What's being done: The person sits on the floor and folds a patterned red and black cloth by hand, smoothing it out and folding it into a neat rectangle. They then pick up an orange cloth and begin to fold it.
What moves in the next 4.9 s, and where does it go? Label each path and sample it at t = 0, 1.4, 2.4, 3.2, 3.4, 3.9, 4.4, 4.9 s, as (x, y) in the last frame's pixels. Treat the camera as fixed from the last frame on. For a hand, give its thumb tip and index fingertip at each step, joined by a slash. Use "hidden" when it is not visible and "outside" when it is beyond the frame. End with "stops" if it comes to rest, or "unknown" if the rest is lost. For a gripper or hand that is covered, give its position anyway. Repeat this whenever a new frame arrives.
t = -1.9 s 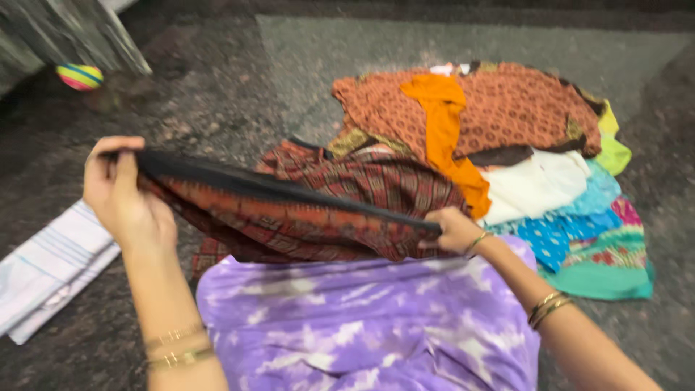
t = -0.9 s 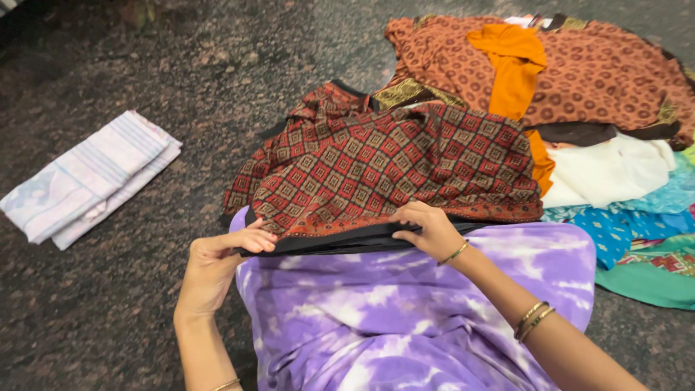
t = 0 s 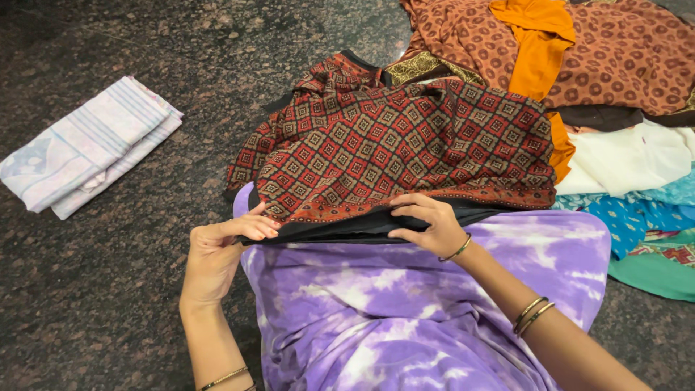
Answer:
left hand: (250, 251)/(260, 237) (250, 245)/(251, 238) (247, 252)/(253, 239) (231, 227)/(233, 222) (232, 227)/(234, 222) (237, 246)/(236, 244) (233, 245)/(235, 242) (224, 249)/(226, 246)
right hand: (392, 233)/(396, 214) (412, 194)/(416, 192) (369, 233)/(377, 216) (414, 197)/(418, 195) (416, 198)/(422, 196) (402, 227)/(398, 216) (379, 240)/(385, 224) (403, 209)/(405, 202)

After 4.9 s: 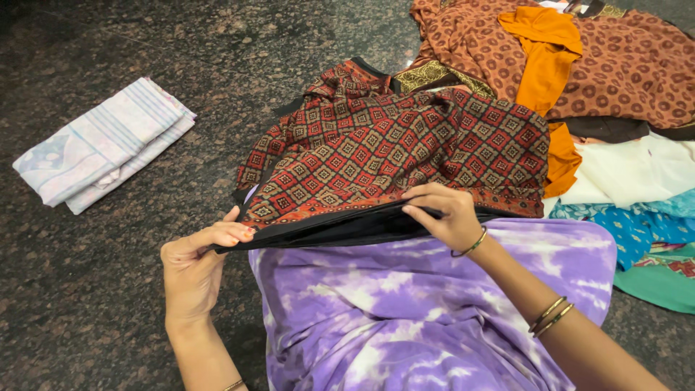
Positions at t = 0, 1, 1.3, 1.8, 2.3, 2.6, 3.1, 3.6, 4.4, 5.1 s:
left hand: (231, 246)/(233, 243) (232, 260)/(235, 248) (230, 266)/(235, 250) (227, 257)/(228, 246) (223, 264)/(227, 247) (218, 267)/(224, 247) (215, 271)/(222, 250) (218, 269)/(221, 250) (218, 265)/(221, 254) (215, 266)/(215, 253)
right hand: (408, 210)/(411, 204) (376, 238)/(379, 204) (373, 240)/(376, 220) (403, 194)/(405, 187) (406, 182)/(406, 179) (385, 207)/(387, 196) (371, 224)/(372, 211) (395, 192)/(400, 192) (379, 246)/(375, 226) (399, 199)/(405, 197)

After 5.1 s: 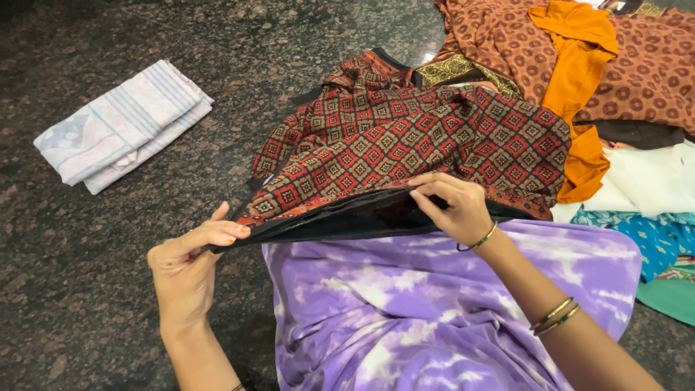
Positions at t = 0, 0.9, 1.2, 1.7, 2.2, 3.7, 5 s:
red and black diamond-patterned garment: (413, 143) (413, 145) (414, 146) (413, 144) (405, 146) (373, 167) outside
left hand: (226, 253)/(227, 240) (225, 243)/(225, 235) (226, 246)/(227, 235) (223, 241)/(223, 234) (203, 216)/(201, 207) (376, 127)/(364, 149) unknown
right hand: (414, 195)/(421, 193) (412, 225)/(413, 218) (415, 209)/(423, 206) (408, 229)/(402, 221) (422, 219)/(434, 215) (401, 227)/(390, 192) unknown

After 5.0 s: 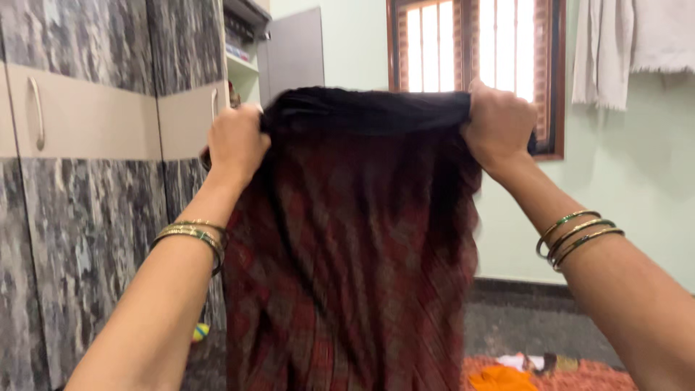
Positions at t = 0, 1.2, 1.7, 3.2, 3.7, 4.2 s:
red and black diamond-patterned garment: (353, 250) (356, 322) outside outside outside outside
left hand: (264, 149)/(263, 138) (260, 210)/(252, 207) outside outside outside outside
right hand: (463, 134)/(468, 130) (478, 211)/(474, 205) outside outside outside outside

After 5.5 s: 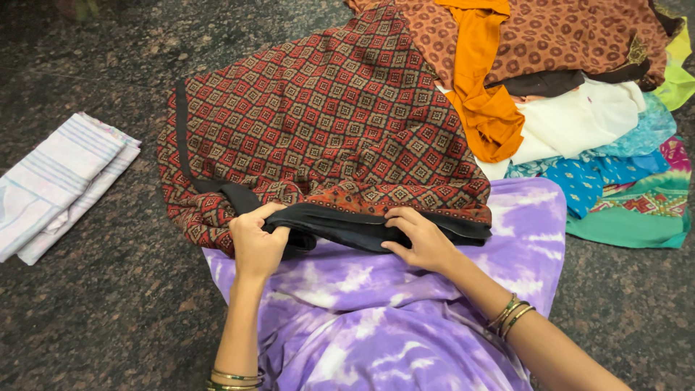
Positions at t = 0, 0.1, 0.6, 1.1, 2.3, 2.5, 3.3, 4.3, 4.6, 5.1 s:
left hand: (285, 218)/(287, 206) (285, 219)/(287, 207) (277, 217)/(281, 205) (275, 217)/(278, 205) (270, 210)/(271, 202) (271, 212)/(273, 202) (272, 218)/(276, 209) (259, 216)/(261, 205) stops
right hand: (386, 246)/(389, 228) (387, 243)/(386, 227) (400, 217)/(398, 210) (408, 209)/(410, 210) (405, 234)/(410, 230) (411, 212)/(422, 209) (379, 237)/(383, 220) (409, 208)/(411, 202) (405, 212)/(403, 207) (377, 224)/(382, 211)

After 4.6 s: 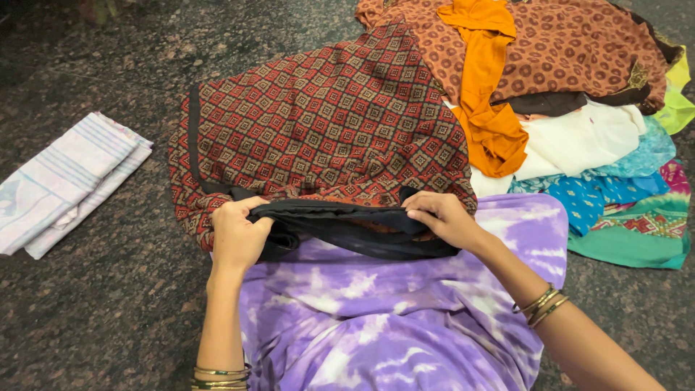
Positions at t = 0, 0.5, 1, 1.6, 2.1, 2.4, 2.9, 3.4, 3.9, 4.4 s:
right hand: (411, 215)/(409, 210) (382, 226)/(389, 214) (413, 199)/(414, 195) (403, 231)/(402, 224) (392, 238)/(394, 232) (409, 223)/(410, 221) (411, 217)/(417, 218) (423, 213)/(412, 209) (403, 220)/(402, 211) (395, 237)/(395, 227)

